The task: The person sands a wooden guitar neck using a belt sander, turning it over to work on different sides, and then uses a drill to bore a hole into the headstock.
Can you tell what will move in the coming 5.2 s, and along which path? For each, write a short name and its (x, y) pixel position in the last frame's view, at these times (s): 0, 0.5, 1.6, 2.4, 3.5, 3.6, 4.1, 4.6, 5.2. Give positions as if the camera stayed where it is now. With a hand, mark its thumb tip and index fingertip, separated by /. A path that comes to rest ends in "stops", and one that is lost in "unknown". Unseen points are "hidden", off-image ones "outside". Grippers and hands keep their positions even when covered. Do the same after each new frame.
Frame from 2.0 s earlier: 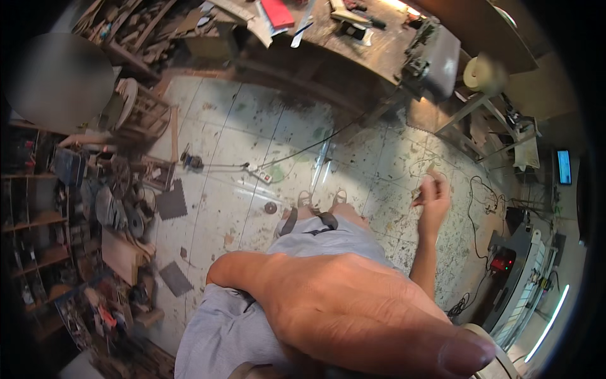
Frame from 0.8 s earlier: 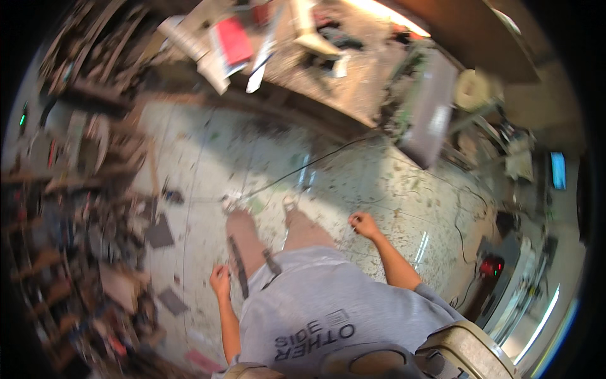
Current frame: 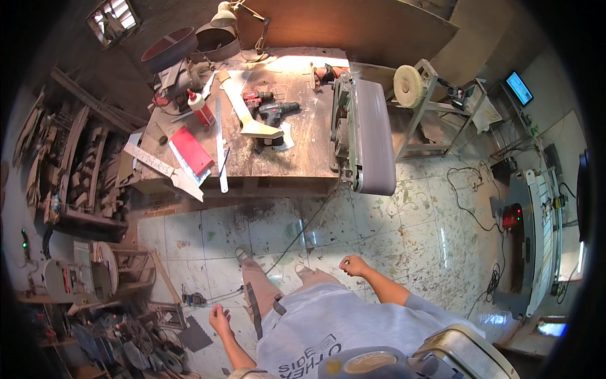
wooden guitar neck with blue vine inlay: (163, 169) (163, 169) (138, 181) (175, 205) (404, 174) (409, 155) (378, 123) (356, 133) (373, 121)
left hand: (218, 304)/(218, 304) (161, 199)/(166, 208) (173, 185)/(167, 197) (215, 241)/(235, 226) (283, 180)/(276, 140) (315, 180)/(296, 150) (325, 176)/(302, 161) (291, 213)/(266, 188) (333, 179)/(314, 152)
right hand: (340, 266)/(342, 268) (341, 277)/(343, 278) (252, 230)/(255, 215) (295, 270)/(271, 247) (463, 175)/(459, 156) (462, 146)/(456, 130) (413, 89)/(408, 80) (384, 91)/(379, 81) (402, 83)/(394, 70)

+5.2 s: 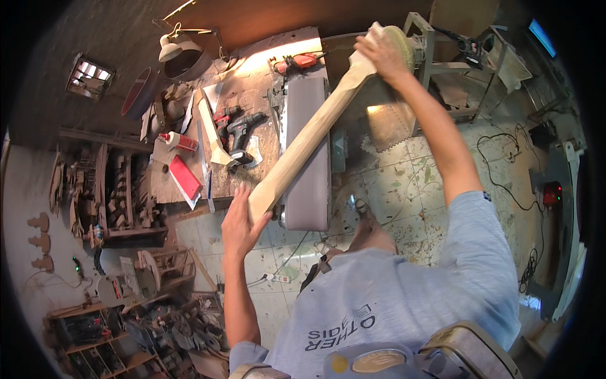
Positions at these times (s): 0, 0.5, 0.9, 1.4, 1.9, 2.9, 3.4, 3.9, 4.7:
wooden guitar neck with blue vine inlay: (312, 135) (353, 94) (337, 99) (301, 130) (283, 159) (362, 88) (352, 87) (315, 108) (279, 152)
left hand: (268, 215)/(246, 190) (311, 163)/(289, 137) (293, 170)/(273, 146) (258, 216)/(238, 192) (243, 255)/(222, 232) (314, 150)/(294, 122) (315, 153)/(291, 127) (275, 190)/(252, 165) (244, 241)/(222, 218)
right hand: (371, 57)/(355, 44) (400, 34)/(392, 24) (389, 38)/(379, 26) (355, 57)/(342, 43) (329, 81)/(314, 67) (426, 43)/(408, 25) (407, 33)/(388, 17) (365, 42)/(351, 29) (324, 72)/(315, 57)

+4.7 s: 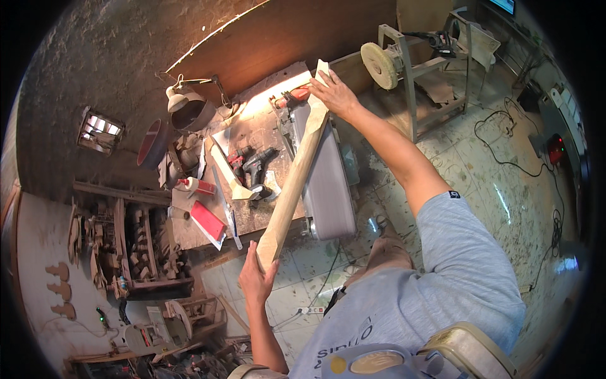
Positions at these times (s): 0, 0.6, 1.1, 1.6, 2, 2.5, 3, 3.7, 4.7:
wooden guitar neck with blue vine inlay: (297, 173) (297, 195) (291, 198) (289, 194) (298, 184) (295, 191) stops
left hand: (277, 263)/(253, 244) (280, 306)/(275, 278) (305, 310)/(317, 284) (310, 308)/(320, 280) (323, 300)/(322, 273) (315, 307)/(326, 277) (312, 308)/(328, 283) stops
right hand: (322, 97)/(311, 86) (320, 98)/(303, 93) (299, 97)/(287, 102) (290, 104)/(281, 96) (294, 98)/(283, 90) (291, 98)/(282, 88) (290, 99)/(280, 89) (290, 98)/(279, 89) (292, 94)/(280, 87)

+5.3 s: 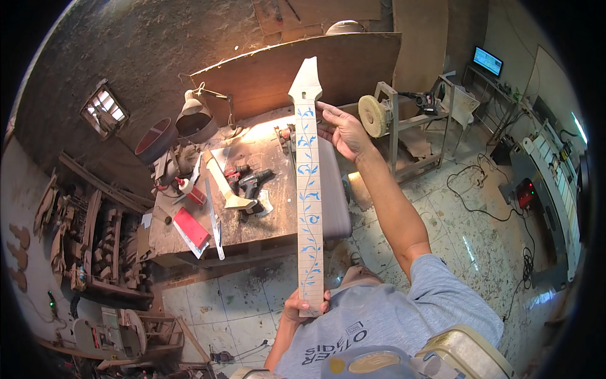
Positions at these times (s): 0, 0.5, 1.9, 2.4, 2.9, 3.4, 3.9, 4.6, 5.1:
wooden guitar neck with blue vine inlay: (309, 186) (309, 185) (311, 187) (312, 187) (314, 189) (319, 193) (322, 194) (327, 190) (331, 191)
left hand: (305, 307)/(324, 285) (305, 306)/(326, 290) (305, 309)/(327, 287) (306, 309)/(327, 286) (308, 309)/(328, 284) (313, 308)/(331, 281) (315, 309)/(334, 282) (319, 308)/(334, 280) (325, 307)/(334, 281)
right hand: (326, 110)/(314, 104) (326, 111)/(314, 105) (329, 111)/(318, 104) (329, 111)/(320, 104) (330, 111)/(320, 105) (334, 109)/(326, 103) (337, 108)/(328, 103) (342, 108)/(333, 102) (342, 109)/(335, 104)

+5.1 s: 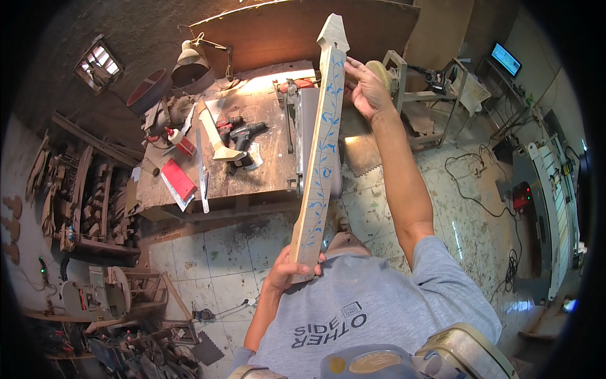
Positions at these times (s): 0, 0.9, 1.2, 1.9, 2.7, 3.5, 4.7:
wooden guitar neck with blue vine inlay: (324, 147) (322, 149) (321, 151) (323, 143) (317, 130) (314, 127) (333, 112)
left hand: (306, 272)/(319, 244) (304, 272)/(317, 240) (303, 272)/(317, 241) (307, 263)/(298, 227) (280, 205)/(260, 184) (281, 195)/(262, 174) (304, 159)/(285, 137)
right hand: (346, 63)/(339, 58) (345, 65)/(338, 61) (344, 66)/(336, 62) (349, 63)/(340, 66) (349, 69)/(352, 75) (336, 69)/(337, 65) (359, 62)/(361, 60)

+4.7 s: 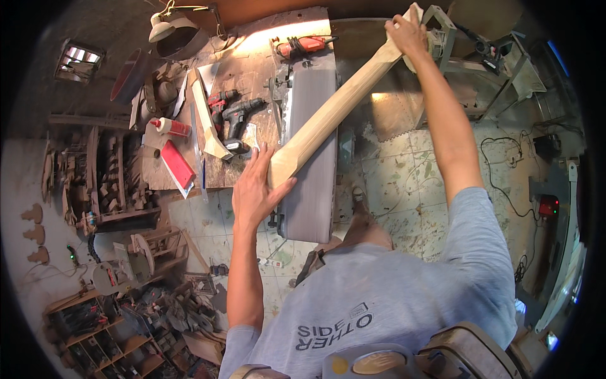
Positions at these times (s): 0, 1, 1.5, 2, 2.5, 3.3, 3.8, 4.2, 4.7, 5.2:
wooden guitar neck with blue vine inlay: (342, 102) (350, 81) (331, 88) (310, 115) (291, 152) (352, 106) (395, 87) (392, 82) (365, 85) (332, 101)
left hand: (293, 181)/(270, 148) (314, 150)/(291, 120) (286, 170)/(265, 143) (262, 204)/(242, 176) (253, 249)/(231, 224) (290, 180)/(273, 145) (332, 138)/(320, 102) (338, 138)/(321, 104) (306, 158)/(288, 124) (273, 181)/(255, 150)
right hand: (389, 21)/(393, 17) (387, 4)/(395, 4) (364, 11)/(371, 11) (342, 28)/(349, 24) (314, 55)/(321, 44) (407, 36)/(414, 30) (454, 41)/(461, 39) (445, 32)/(452, 29) (407, 23)/(413, 20) (375, 29)/(382, 24)

